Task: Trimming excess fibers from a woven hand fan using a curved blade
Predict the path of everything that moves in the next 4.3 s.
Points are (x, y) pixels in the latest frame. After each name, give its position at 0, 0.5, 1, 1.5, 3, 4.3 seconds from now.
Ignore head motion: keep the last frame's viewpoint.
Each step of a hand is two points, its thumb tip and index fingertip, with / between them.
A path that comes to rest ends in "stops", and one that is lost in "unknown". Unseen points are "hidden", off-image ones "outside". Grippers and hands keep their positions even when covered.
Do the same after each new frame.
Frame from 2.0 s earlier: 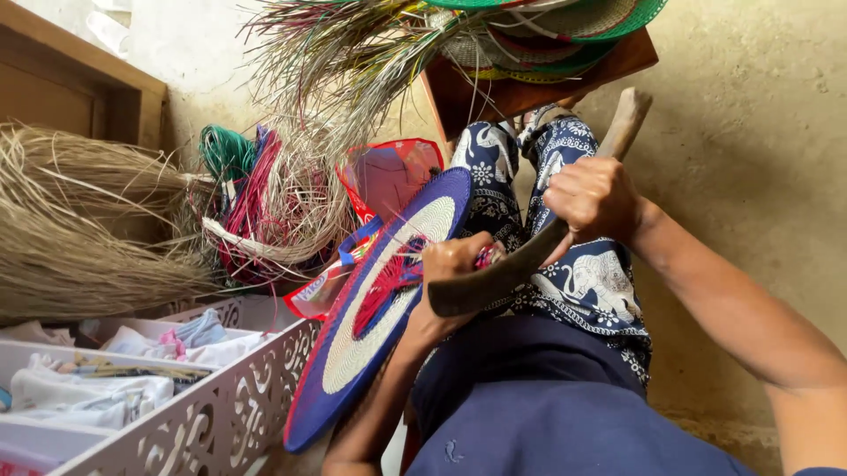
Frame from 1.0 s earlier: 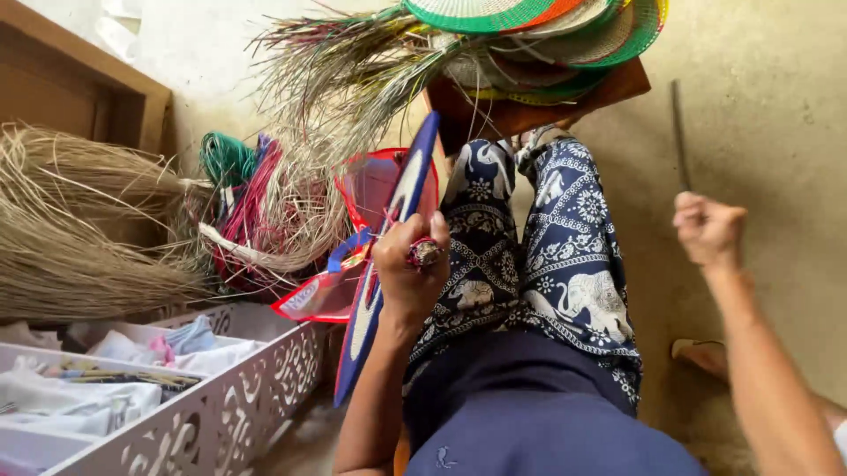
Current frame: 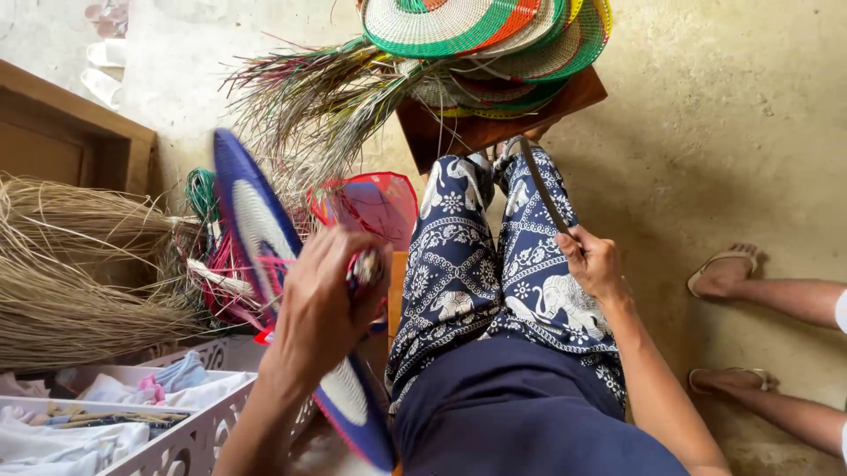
blue, white and red woven fan: (281, 271) (262, 245) (252, 258) (247, 248) (323, 240) (331, 271)
curved blade with wooden handle: (556, 214) (561, 222) (441, 279) (427, 279) (444, 286) (712, 211)
left hand: (385, 258)/(376, 248) (431, 231)/(420, 230) (439, 232)/(425, 242) (446, 242)/(432, 247) (465, 265)/(450, 264) (407, 296)/(391, 314)
right hand: (559, 235)/(561, 246) (559, 248)/(585, 257) (452, 304)/(489, 273) (443, 302)/(480, 263) (461, 311)/(494, 274) (732, 160)/(749, 163)

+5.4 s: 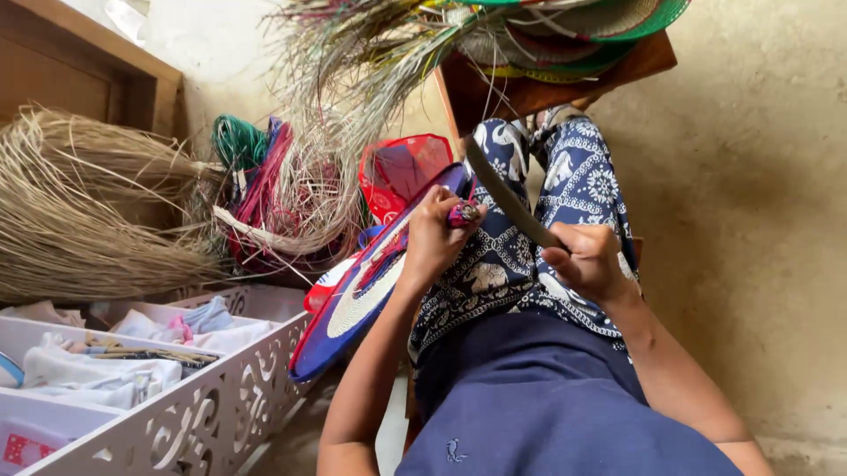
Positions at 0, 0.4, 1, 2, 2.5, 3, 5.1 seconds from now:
blue, white and red woven fan: (377, 271) (392, 255) (410, 246) (411, 258) (408, 276) (399, 244) (403, 241)
curved blade with wooden handle: (527, 222) (533, 235) (508, 261) (525, 266) (570, 282) (602, 236) hidden
left hand: (487, 216)/(476, 214) (505, 255)/(498, 242) (511, 261)/(511, 244) (526, 270)/(518, 252) (522, 290)/(511, 273) (514, 249)/(509, 243) (512, 264)/(508, 258)
right hand: (544, 258)/(570, 259) (539, 265)/(563, 272) (520, 284)/(553, 276) (530, 287)/(566, 254) (598, 264)/(621, 245) (605, 266)/(612, 271) (656, 269)/(664, 273)

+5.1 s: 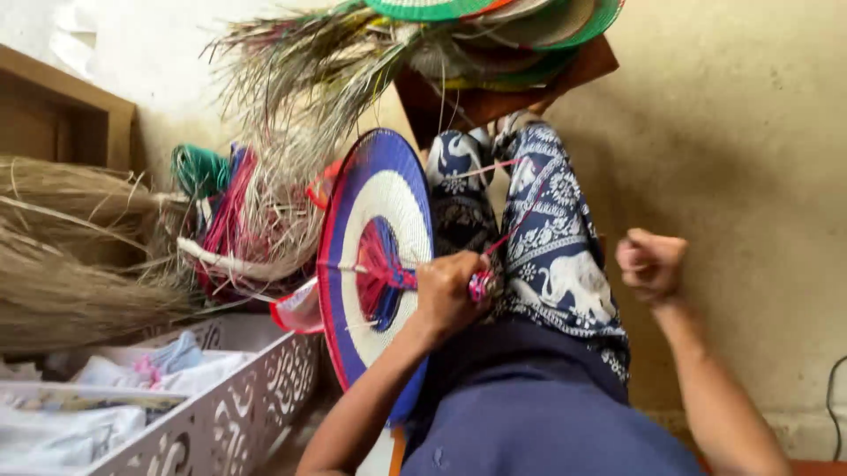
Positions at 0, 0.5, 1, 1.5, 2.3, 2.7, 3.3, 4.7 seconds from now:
blue, white and red woven fan: (379, 267) (380, 266) (381, 262) (391, 263) (399, 260) (400, 264) (401, 265) (390, 272)
curved blade with wooden handle: hidden (487, 303) (488, 311) (544, 266) (536, 262) (561, 260) (543, 270) (638, 245)
left hand: (488, 277)/(483, 272) (509, 269)/(493, 275) (505, 267)/(489, 284) (485, 253)/(476, 257) (490, 241)/(486, 238) (489, 246)/(488, 245) (482, 245)/(483, 253) (483, 250)/(479, 257)
right hand: (630, 265)/(638, 268) (506, 328)/(535, 299) (504, 331)/(535, 297) (568, 300)/(587, 276) (547, 290)/(587, 283) (563, 299)/(590, 290) (559, 305)/(581, 300) (656, 257)/(612, 297)

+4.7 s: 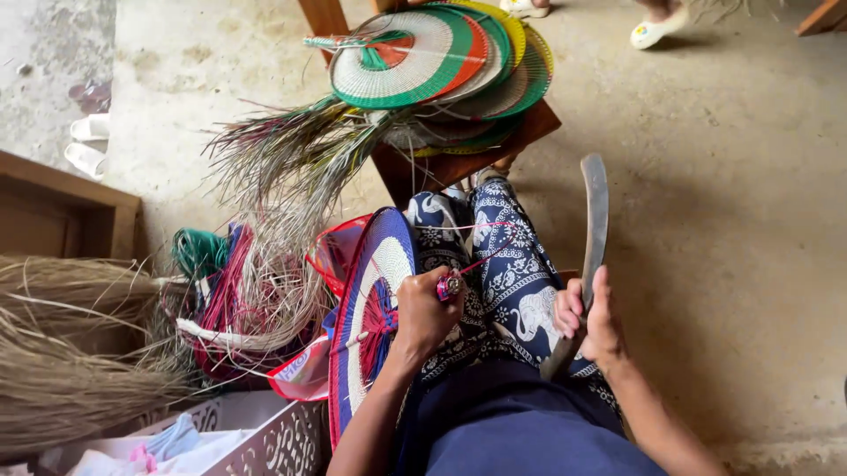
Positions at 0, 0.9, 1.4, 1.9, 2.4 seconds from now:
blue, white and red woven fan: (375, 317) (330, 302) (312, 281) (291, 291) (413, 152)
curved blade with wooden handle: (592, 264) (445, 89) (440, 70) (446, 58) (597, 48)
left hand: (456, 286)/(453, 293) (409, 278)/(402, 302) (403, 266)/(401, 285) (436, 262)/(431, 270) (575, 260)/(576, 262)
right hand: (608, 272)/(580, 315) (474, 127)/(495, 126) (457, 87)/(477, 81) (465, 80)/(476, 75) (594, 98)/(612, 95)

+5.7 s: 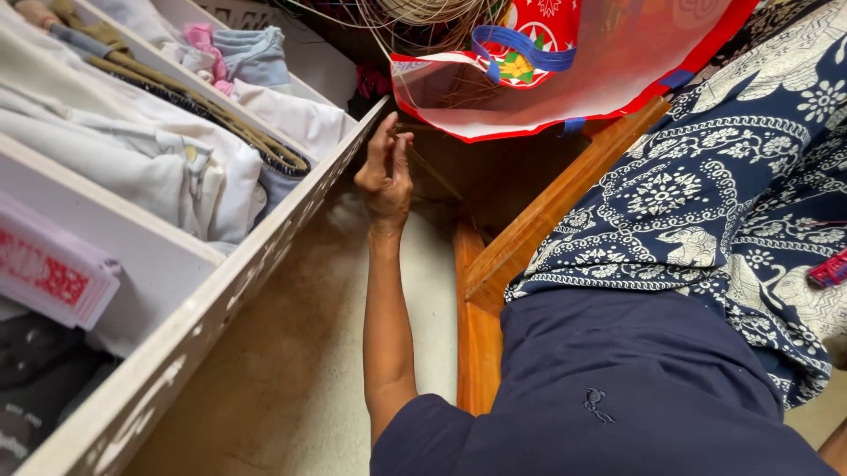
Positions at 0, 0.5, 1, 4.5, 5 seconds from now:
left hand: (400, 137)/(396, 114) (349, 170)/(338, 161) (344, 212)/(334, 208) (486, 171)/(486, 170) (486, 167)/(485, 168)

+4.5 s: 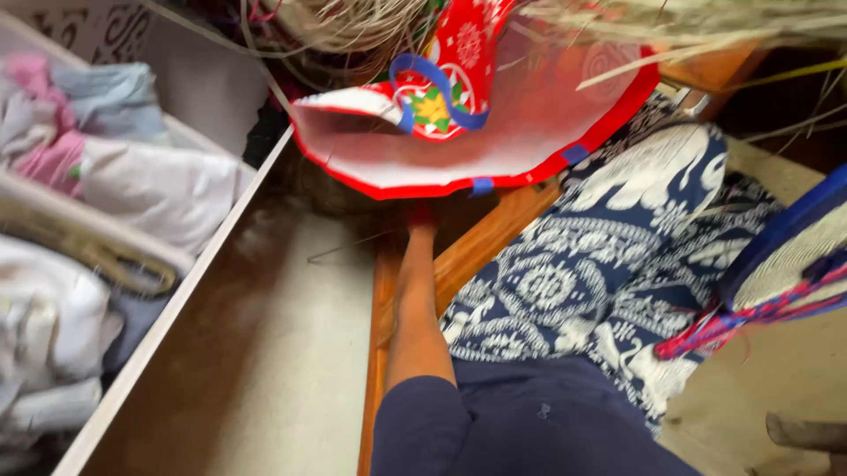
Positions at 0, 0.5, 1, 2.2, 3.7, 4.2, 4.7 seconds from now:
curved blade with wooden handle: hidden hidden (752, 377) outside outside outside outside
thin bamboo sticks: hidden hidden (461, 233) outside outside outside (813, 388)
left hand: (448, 201)/(448, 199) (447, 201)/(446, 201) (444, 240)/(448, 237) outside outside outside outside

